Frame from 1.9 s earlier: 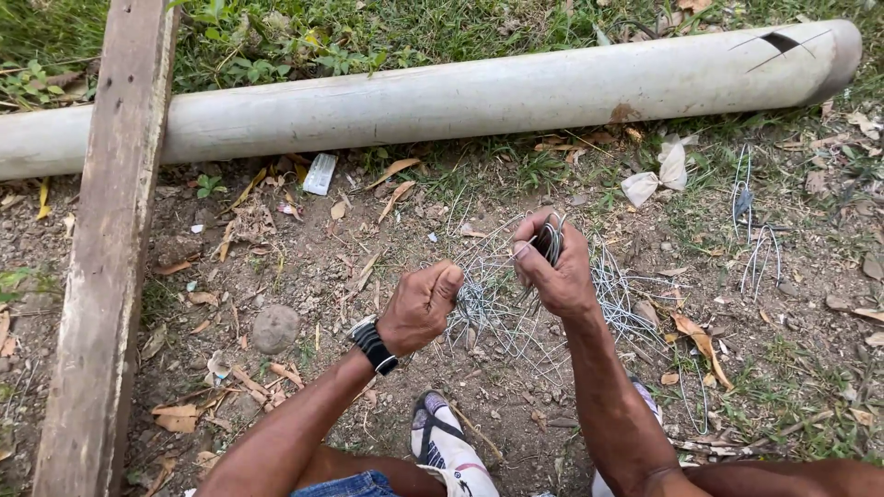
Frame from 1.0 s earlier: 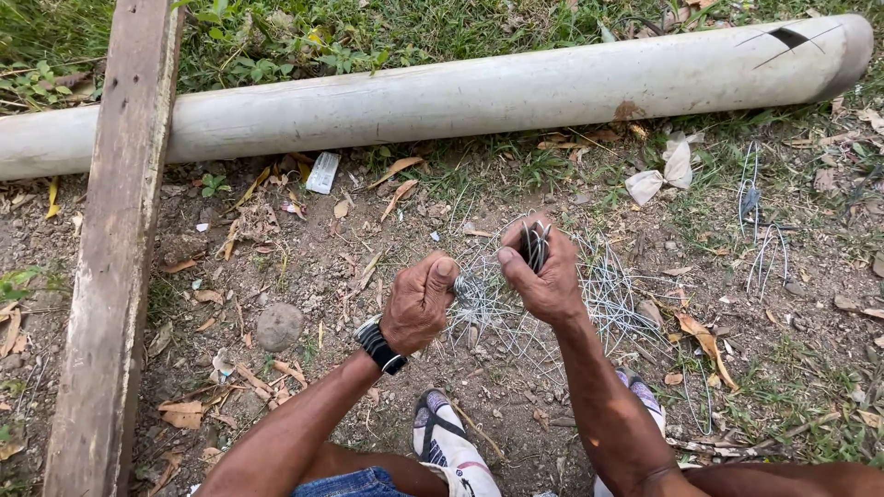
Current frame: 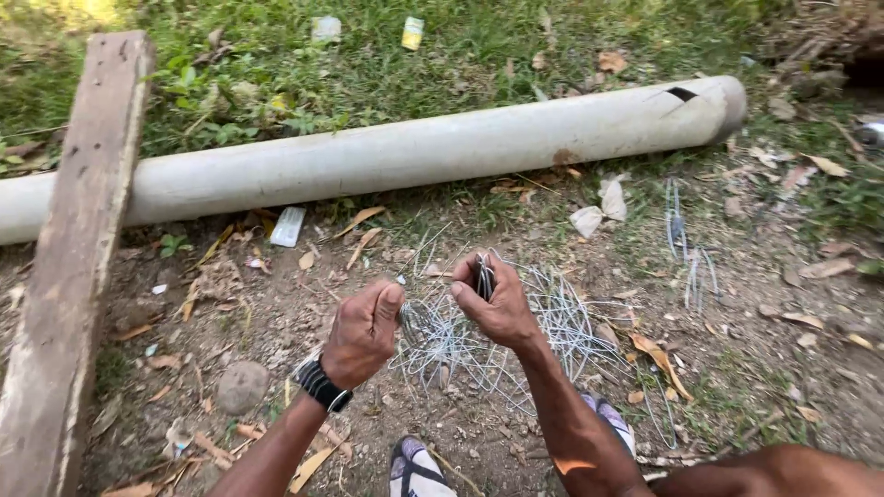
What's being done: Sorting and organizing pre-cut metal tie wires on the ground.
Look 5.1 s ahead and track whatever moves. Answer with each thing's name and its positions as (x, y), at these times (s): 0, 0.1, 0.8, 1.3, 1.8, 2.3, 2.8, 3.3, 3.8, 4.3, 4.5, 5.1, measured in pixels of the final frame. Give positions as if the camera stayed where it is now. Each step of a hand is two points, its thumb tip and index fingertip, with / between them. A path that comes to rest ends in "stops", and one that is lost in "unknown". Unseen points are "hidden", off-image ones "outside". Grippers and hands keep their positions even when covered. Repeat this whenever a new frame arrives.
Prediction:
thick bundle of bent tie wires: (407, 315) (415, 317) (423, 324) (422, 321) (428, 333) (436, 332) (436, 334) (436, 334) (432, 332) (352, 306) (378, 312) (433, 332)
handful of bent tie wires: (483, 276) (486, 280) (494, 281) (471, 295) (485, 292) (496, 292) (502, 290) (501, 289) (472, 305) (461, 295) (496, 276) (498, 291)
left hand: (393, 285)/(395, 317) (401, 291)/(399, 322) (411, 303)/(408, 329) (413, 304)/(414, 327) (414, 295)/(416, 330) (420, 299)/(418, 331) (423, 301)/(416, 332) (422, 302)/(417, 334) (417, 293)/(422, 326) (317, 270)/(344, 294) (356, 278)/(371, 307) (423, 295)/(419, 325)
right hand: (450, 287)/(452, 280) (451, 288)/(455, 280) (462, 291)/(469, 285) (443, 306)/(447, 298) (452, 305)/(453, 294) (461, 303)/(463, 292) (466, 297)/(473, 288) (464, 297)/(471, 289) (440, 313)/(442, 305) (441, 303)/(440, 298) (467, 285)/(467, 277) (467, 297)/(468, 288)

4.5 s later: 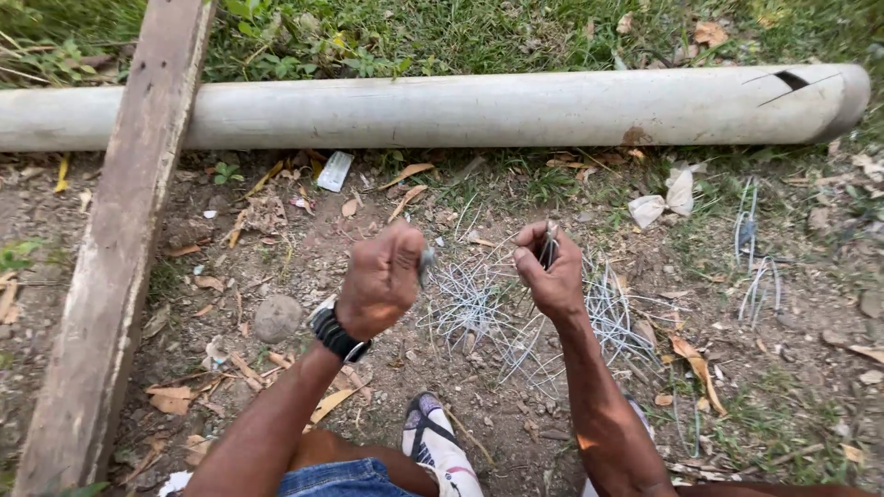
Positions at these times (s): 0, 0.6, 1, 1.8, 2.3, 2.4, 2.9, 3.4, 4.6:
thick bundle of bent tie wires: (427, 265) (478, 294) (480, 295) (442, 274) (464, 289) (470, 296) (438, 258) (462, 291) (427, 263)
handful of bent tie wires: (548, 248) (551, 263) (549, 263) (526, 260) (570, 248) (558, 252) (500, 273) (556, 246) (522, 267)
left hand: (410, 227)/(420, 259) (474, 255)/(464, 285) (471, 257)/(463, 287) (394, 227)/(419, 260) (450, 246)/(449, 277) (464, 253)/(455, 282) (411, 213)/(424, 251) (454, 248)/(450, 281) (399, 235)/(408, 262)
right hand: (515, 252)/(517, 244) (516, 265)/(518, 256) (512, 267)/(514, 258) (499, 267)/(497, 257) (534, 254)/(536, 245) (528, 261)/(529, 251) (475, 283)/(474, 276) (517, 249)/(519, 240) (491, 266)/(492, 262)

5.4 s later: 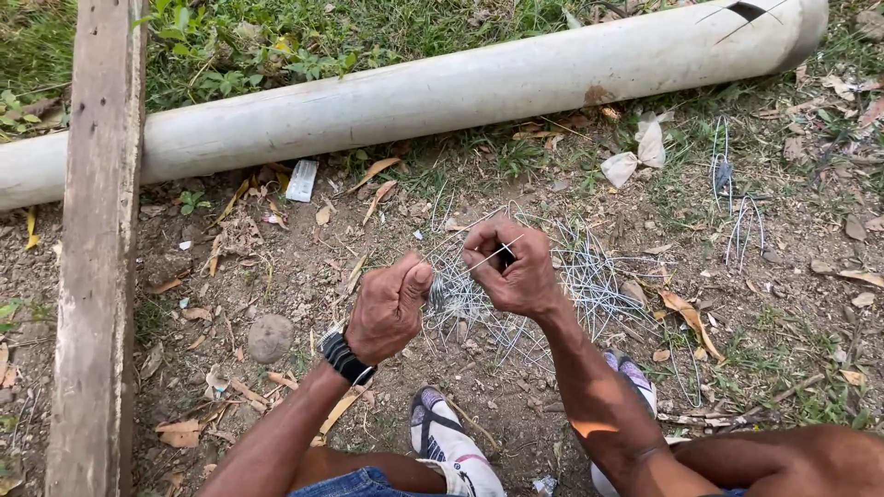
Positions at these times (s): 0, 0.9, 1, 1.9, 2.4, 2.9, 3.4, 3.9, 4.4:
thick bundle of bent tie wires: (439, 293) (452, 296) (454, 299) (424, 286) (462, 306) (388, 257) (329, 263) (344, 273) (358, 282)
handful of bent tie wires: (500, 254) (561, 243) (557, 246) hidden hidden hidden hidden hidden hidden
left hand: (423, 262)/(421, 294) (442, 277)/(431, 306) (445, 278)/(435, 306) (378, 263)/(400, 295) (453, 279)/(446, 308) (368, 240)/(379, 245) (294, 227)/(325, 217) (315, 226)/(352, 223) (305, 225)/(348, 230)
right hand: (463, 249)/(468, 248) (625, 190)/(564, 183) (627, 193)/(558, 181) (579, 212)/(504, 196) (670, 235)/(572, 184) (601, 177)/(581, 175) (460, 299)/(455, 270) (493, 291)/(480, 283) (480, 257)/(486, 266)

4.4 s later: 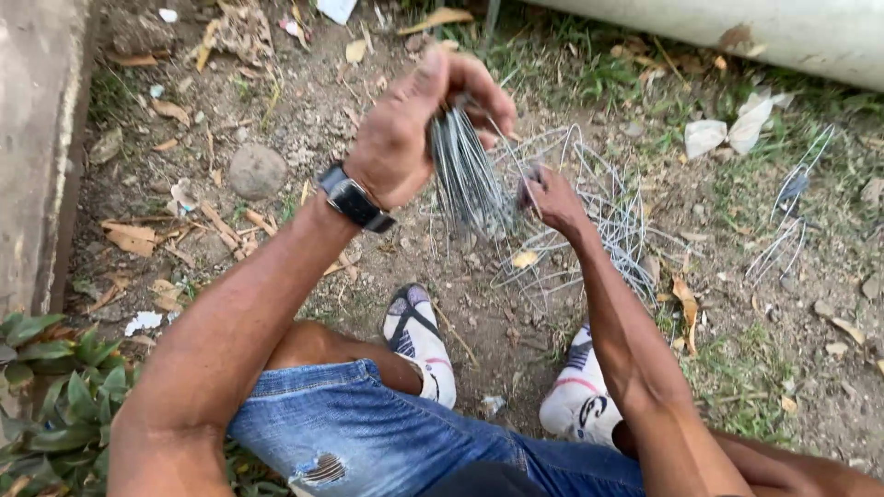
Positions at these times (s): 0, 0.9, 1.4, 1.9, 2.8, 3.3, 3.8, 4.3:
thick bundle of bent tie wires: (467, 168) (477, 194) (466, 204) (462, 210) (468, 194) stops
loose bunch of tie wires: (532, 191) (579, 152) (573, 149) (572, 144) (588, 138) (600, 130) (620, 130) (590, 126)
left hand: (434, 58)/(481, 91) (481, 95)/(506, 143) (494, 115)/(504, 165) (506, 147)/(496, 190) (495, 124)/(484, 169) (502, 133)/(489, 179) (496, 128)/(490, 167) (500, 118)/(499, 162)
right hand: (528, 179)/(529, 191) (586, 151)/(567, 111) (574, 132)/(560, 116) (571, 130)/(568, 116) (575, 132)/(579, 118) (580, 129)/(596, 108) (599, 115)/(623, 94) (573, 121)/(608, 91)

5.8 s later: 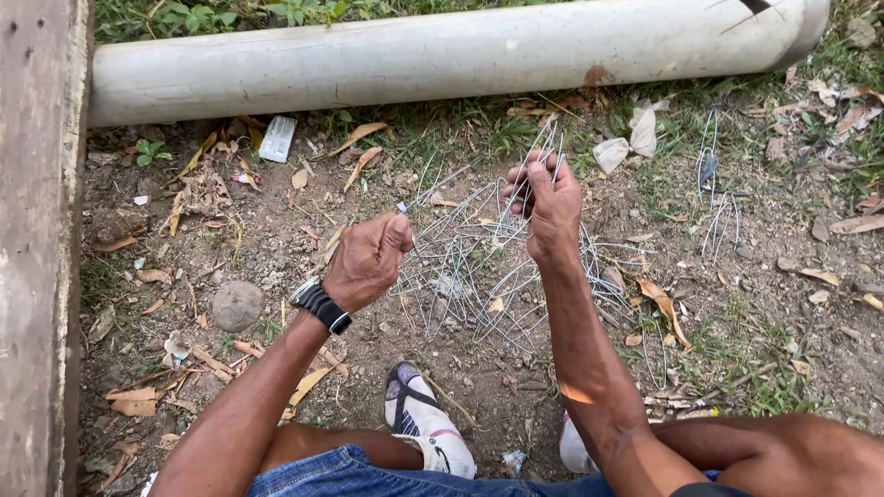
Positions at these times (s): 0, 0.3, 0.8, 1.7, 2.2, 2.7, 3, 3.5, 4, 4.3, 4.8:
thick bundle of bent tie wires: (406, 255) (415, 267) (431, 268) (435, 287) (429, 278) (420, 275) (438, 280) (426, 274) (415, 254) (373, 233) (355, 232)
loose bunch of tie wires: (536, 166) (548, 161) (507, 187) (530, 189) (545, 199) (513, 197) (503, 221) (514, 201) (494, 208) hidden hidden
left hand: (401, 213)/(406, 251) (417, 232)/(414, 268) (427, 230)/(432, 265) (435, 257)/(424, 282) (425, 240)/(419, 273) (421, 244)/(414, 271) (433, 251)/(422, 279) (421, 242)/(418, 270) (405, 230)/(401, 257) (362, 207)/(371, 202) (339, 197)/(359, 187)
right hand: (539, 164)/(537, 158) (549, 159)/(544, 151) (520, 174)/(516, 171) (527, 173)/(516, 166) (539, 187)/(542, 189) (508, 187)/(491, 174) (506, 187)/(498, 187) (540, 178)/(513, 179) (513, 200)/(491, 210) (471, 252)/(477, 254) (457, 294)/(468, 275)

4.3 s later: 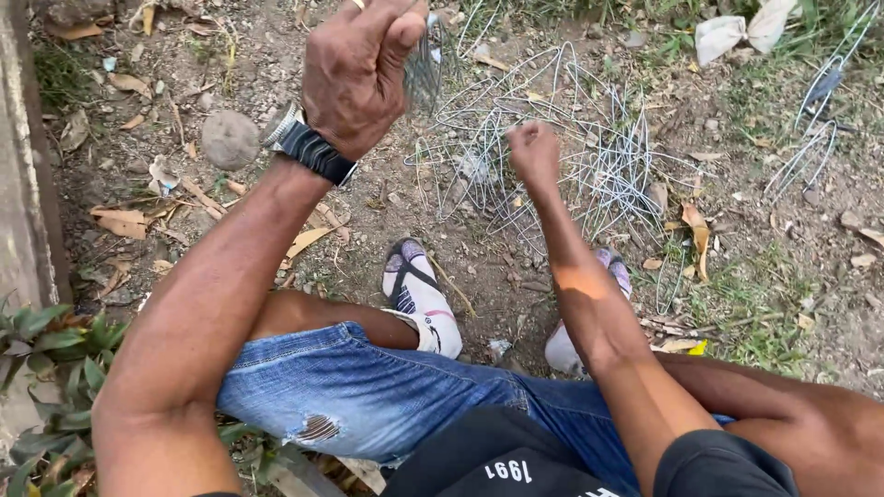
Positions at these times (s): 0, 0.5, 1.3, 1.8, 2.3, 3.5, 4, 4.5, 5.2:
thick bundle of bent tie wires: (423, 72) (400, 64) (420, 89) (432, 90) (427, 114) (462, 99) (397, 20) (447, 119) (445, 134)
small bunch of looped tie wires: hidden hidden hidden (558, 104) (561, 48) (571, 48) (528, 94) (629, 24) (577, 36)
left hand: (418, 24)/(426, 23) outside (398, 8)/(408, 23) (428, 10)/(443, 31) (440, 20)/(459, 66) outside/(483, 53) outside (467, 47)/(463, 99) (475, 38)/(473, 97)
right hand: (513, 129)/(519, 133) (481, 176)/(498, 157) (501, 165)/(506, 149) (544, 124)/(549, 122) (545, 80)/(562, 75) (566, 110)/(589, 92) (517, 106)/(528, 99) (625, 28)/(625, 16) (565, 45)/(571, 46)

